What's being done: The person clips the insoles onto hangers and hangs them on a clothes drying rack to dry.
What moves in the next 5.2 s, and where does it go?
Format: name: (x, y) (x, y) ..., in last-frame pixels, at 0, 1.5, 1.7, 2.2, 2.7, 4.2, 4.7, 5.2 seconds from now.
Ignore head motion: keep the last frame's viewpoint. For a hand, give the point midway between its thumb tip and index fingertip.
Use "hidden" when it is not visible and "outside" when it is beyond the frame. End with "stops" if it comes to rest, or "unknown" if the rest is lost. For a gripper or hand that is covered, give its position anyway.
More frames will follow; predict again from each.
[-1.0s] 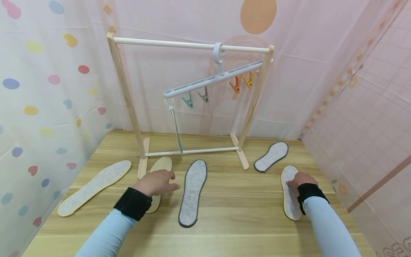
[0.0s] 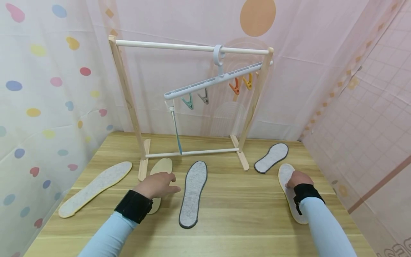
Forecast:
gray insole with cream edge: (291, 194) (290, 191) (289, 191) (287, 185) (278, 178) (253, 165) (247, 164) (238, 167)
right hand: (281, 184) (282, 179) (281, 178) (278, 170) (268, 163) (245, 154) (240, 154) (231, 157)

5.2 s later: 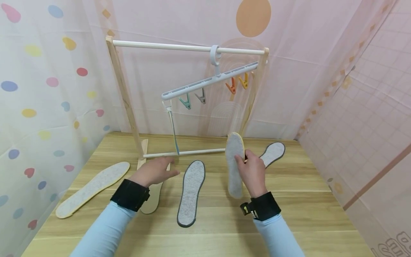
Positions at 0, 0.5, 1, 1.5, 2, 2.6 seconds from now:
gray insole with cream edge: (235, 166) (229, 166) (223, 165) (220, 164) (217, 165) (216, 164)
left hand: (168, 167) (168, 156) (173, 144) (180, 129) (180, 116) (178, 115)
right hand: (228, 156) (222, 156) (216, 154) (212, 154) (209, 155) (209, 154)

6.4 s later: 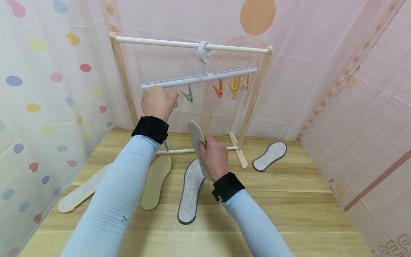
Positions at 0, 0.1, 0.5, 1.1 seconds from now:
gray insole with cream edge: (200, 149) (198, 149) (193, 145) (189, 139)
right hand: (191, 140) (189, 140) (185, 137) (181, 132)

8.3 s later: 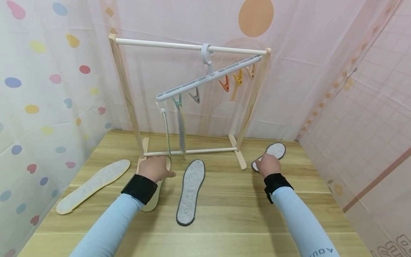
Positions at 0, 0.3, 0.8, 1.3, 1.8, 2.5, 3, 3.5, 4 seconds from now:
left hand: (161, 173) (160, 174) (161, 177) (162, 175) (164, 175) (165, 176) (165, 179) stops
right hand: (249, 164) (247, 166) (246, 166) (245, 167) (250, 169) (256, 166) stops

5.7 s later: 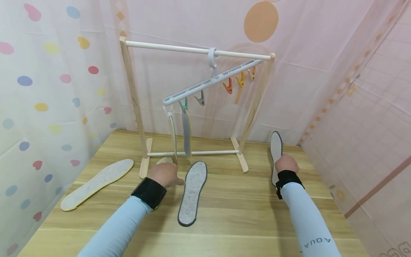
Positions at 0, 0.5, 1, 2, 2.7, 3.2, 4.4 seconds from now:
gray insole with dark edge: (276, 158) (274, 153) (271, 150) (265, 148) (250, 146) (243, 149) (231, 155)
left hand: (170, 182) (170, 178) (170, 176) (170, 175) (170, 171) (171, 171) (175, 158)
right hand: (270, 162) (267, 159) (265, 155) (255, 156) (239, 157) (233, 160) (222, 165)

